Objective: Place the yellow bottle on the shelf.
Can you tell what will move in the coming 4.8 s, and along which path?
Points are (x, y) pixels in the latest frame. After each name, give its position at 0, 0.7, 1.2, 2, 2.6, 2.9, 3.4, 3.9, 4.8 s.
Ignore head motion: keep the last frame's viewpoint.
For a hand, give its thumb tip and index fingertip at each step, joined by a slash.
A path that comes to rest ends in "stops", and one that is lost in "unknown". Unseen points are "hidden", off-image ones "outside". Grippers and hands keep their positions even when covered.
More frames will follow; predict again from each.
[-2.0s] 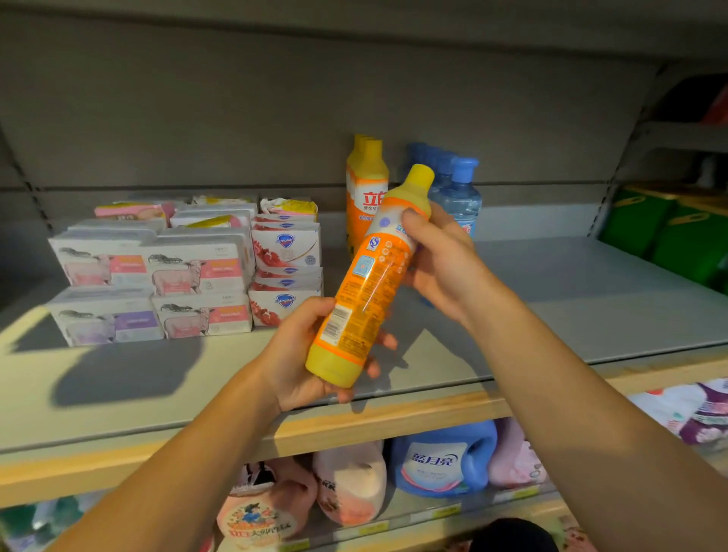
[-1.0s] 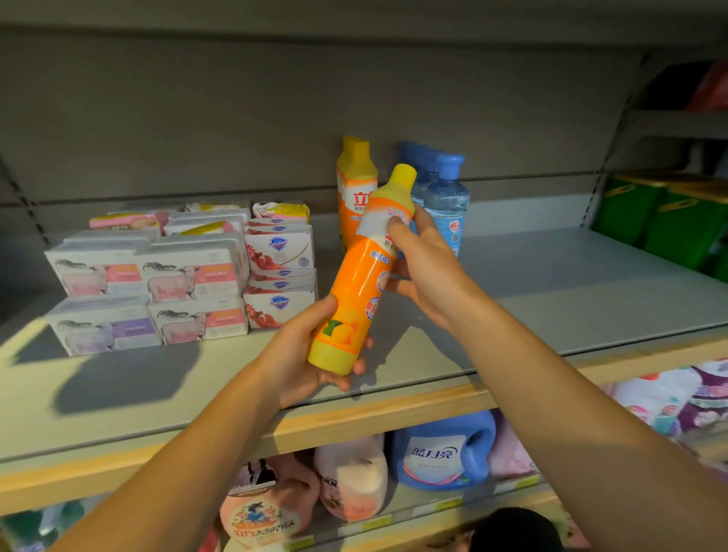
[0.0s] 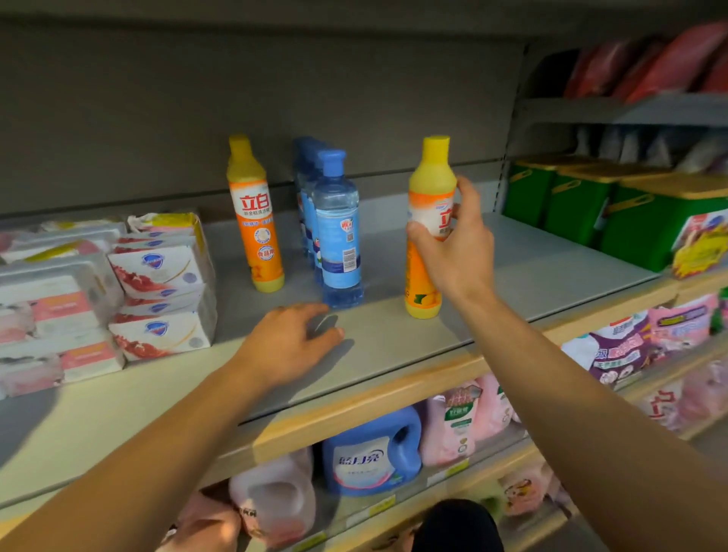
yellow dish soap bottle: (428, 231) (409, 220) (363, 194) (347, 182) (336, 139) stops
yellow dish soap bottle: (255, 216) (255, 216) (255, 216) (255, 216) (255, 216) (255, 216) (255, 216) (249, 218) (136, 249)
left hand: (342, 329)/(332, 311) (342, 337)/(325, 324) (344, 333)/(325, 317) (345, 335)/(327, 309) (342, 332)/(328, 313) (323, 323)/(313, 306) (122, 284)/(118, 262) (87, 297)/(68, 269) (160, 337)/(132, 293)
right hand: (412, 219)/(448, 180) (401, 275)/(411, 237) (358, 239)/(369, 214) (340, 224)/(352, 210) (372, 264)/(378, 247) (379, 300)/(386, 282) (240, 240)/(248, 217) (234, 199)/(260, 185) (110, 193)/(148, 159)

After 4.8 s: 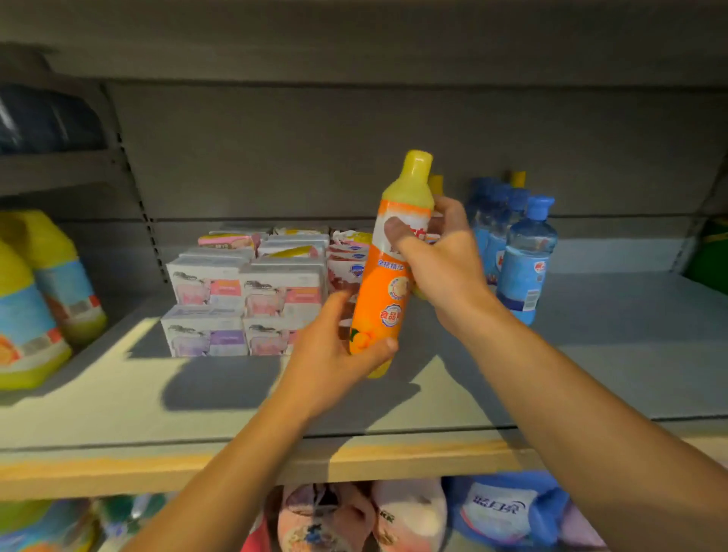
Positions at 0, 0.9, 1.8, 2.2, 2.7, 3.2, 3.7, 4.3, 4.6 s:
yellow dish soap bottle: (392, 264) (396, 335) (375, 296) (394, 268) (424, 246) (417, 295) (424, 270) (607, 252) (651, 275)
left hand: (402, 340)/(376, 298) (363, 387)/(347, 338) (368, 364)/(347, 335) (380, 313)/(397, 317) (420, 318)/(396, 282) (415, 320)/(421, 337) (430, 338)/(407, 297) (503, 352)/(489, 319) (485, 349)/(465, 327)
right hand: (388, 219)/(418, 196) (438, 303)/(442, 306) (376, 256)/(404, 227) (406, 228)/(395, 215) (425, 217)/(452, 197) (420, 247)/(420, 241) (428, 239)/(421, 233) (562, 260)/(592, 227) (602, 277)/(637, 247)

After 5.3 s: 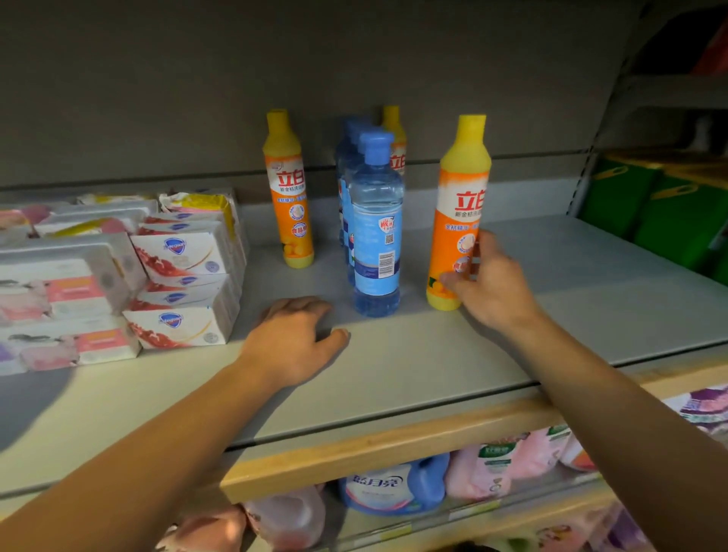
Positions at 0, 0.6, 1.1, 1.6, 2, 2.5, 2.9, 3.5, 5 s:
yellow dish soap bottle: (458, 216) (407, 186) (406, 181) (393, 126) stops
yellow dish soap bottle: (289, 191) (289, 191) (289, 191) (289, 191) (289, 191) (289, 193) (260, 197) (160, 256) (156, 332)
left hand: (344, 332)/(328, 306) (344, 333)/(331, 303) (344, 332)/(333, 302) (315, 309)/(314, 290) (147, 239)/(145, 217) (102, 256)/(109, 247) (104, 259)/(108, 247) (166, 361)/(165, 294) (93, 362)/(171, 358)
right hand: (440, 278)/(461, 238) (393, 230)/(411, 210) (390, 238)/(413, 222) (421, 272)/(418, 268) (282, 232)/(285, 217) (266, 168)/(300, 155) (237, 181)/(264, 160) (129, 204)/(180, 173) (177, 236)/(210, 231)

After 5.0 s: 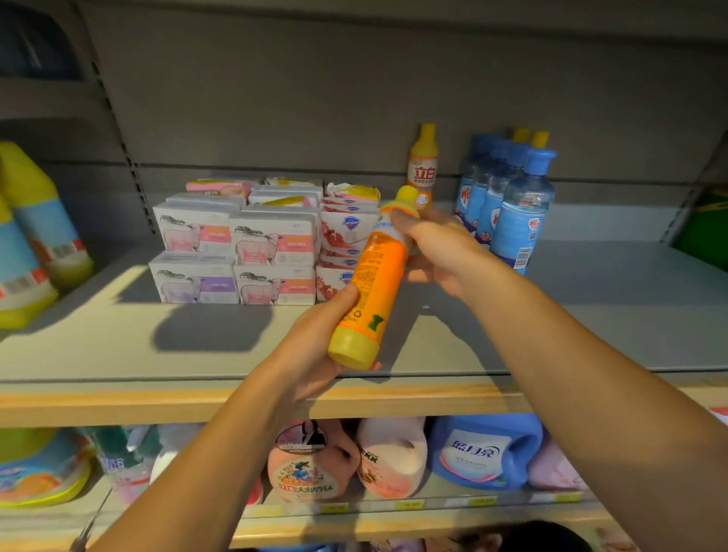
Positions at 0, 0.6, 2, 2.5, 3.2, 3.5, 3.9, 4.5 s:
yellow dish soap bottle: (377, 279) (394, 266) (645, 249) (601, 229) (547, 204) (547, 203) (555, 180) (555, 180)
left hand: (358, 289)/(379, 301) (404, 319)/(379, 289) (480, 328)/(457, 330) (484, 327)/(458, 322) (486, 327)/(469, 308) (487, 326)/(470, 307) (481, 328)/(468, 310) (343, 218)/(332, 203)
right hand: (388, 213)/(396, 214) (391, 204)/(425, 183) (625, 245)/(642, 224) (560, 281)/(584, 257) (517, 249)/(534, 227) (517, 248)/(534, 228) (545, 260)/(551, 256) (439, 247)/(441, 236)

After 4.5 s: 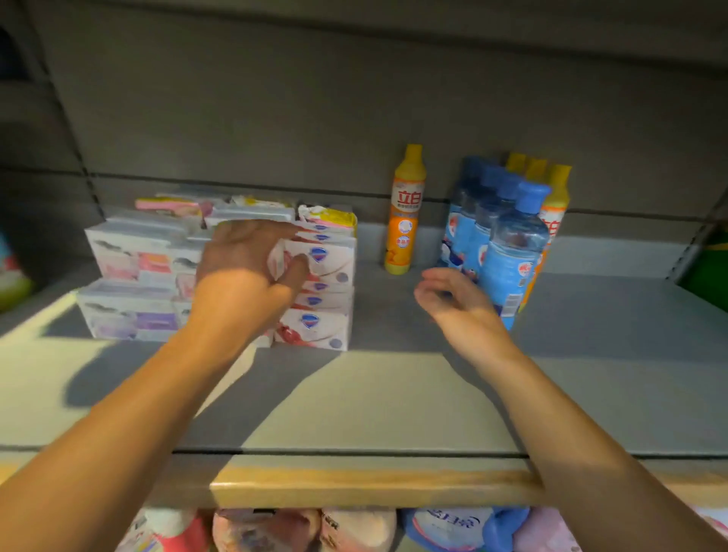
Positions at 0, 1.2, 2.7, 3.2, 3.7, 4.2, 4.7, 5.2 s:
yellow dish soap bottle: (405, 211) (402, 233) (356, 358) (349, 339) (347, 344) (354, 362) (440, 310) (538, 324)
left hand: (298, 257)/(290, 236) (271, 258)/(262, 243) (309, 386)/(306, 353) (276, 342)/(287, 360) (301, 382)/(282, 343) (301, 376)/(307, 384) (395, 402)/(403, 384) (479, 369)/(557, 425)
right hand: (416, 289)/(419, 276) (394, 228)/(413, 224) (413, 310)/(406, 316) (407, 317)/(407, 308) (399, 318)/(407, 313) (408, 316)/(414, 314) (429, 241)/(484, 197) (547, 231)/(521, 231)

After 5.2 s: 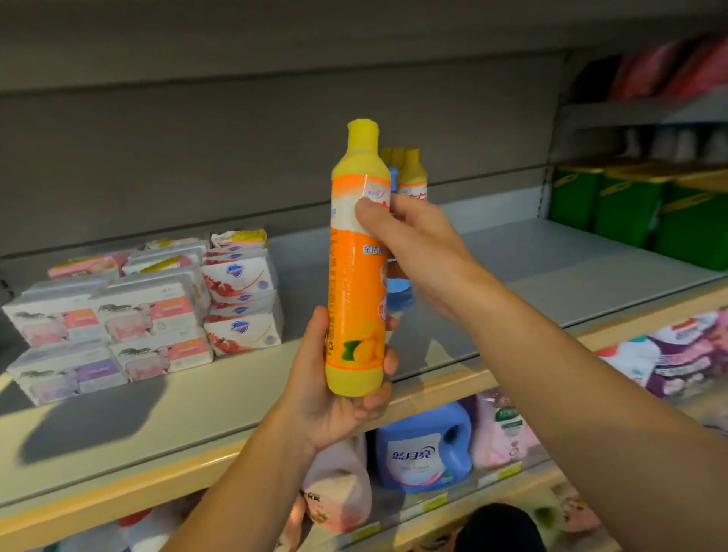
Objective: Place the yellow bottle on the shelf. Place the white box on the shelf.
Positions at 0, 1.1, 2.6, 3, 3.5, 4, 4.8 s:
yellow dish soap bottle: (358, 262) (471, 240) (423, 220) stops
left hand: (335, 305)/(404, 328) (389, 336)/(368, 335) (362, 330)/(359, 315) (227, 327)/(232, 314) (208, 346)/(206, 339) (210, 350)/(202, 325) (191, 328)/(216, 372)
right hand: (355, 201)/(352, 206) (457, 289)/(474, 253) (431, 285)/(440, 271) (298, 312)/(297, 294) (260, 334)/(254, 305) (246, 332)/(236, 308) (252, 305)/(251, 324)

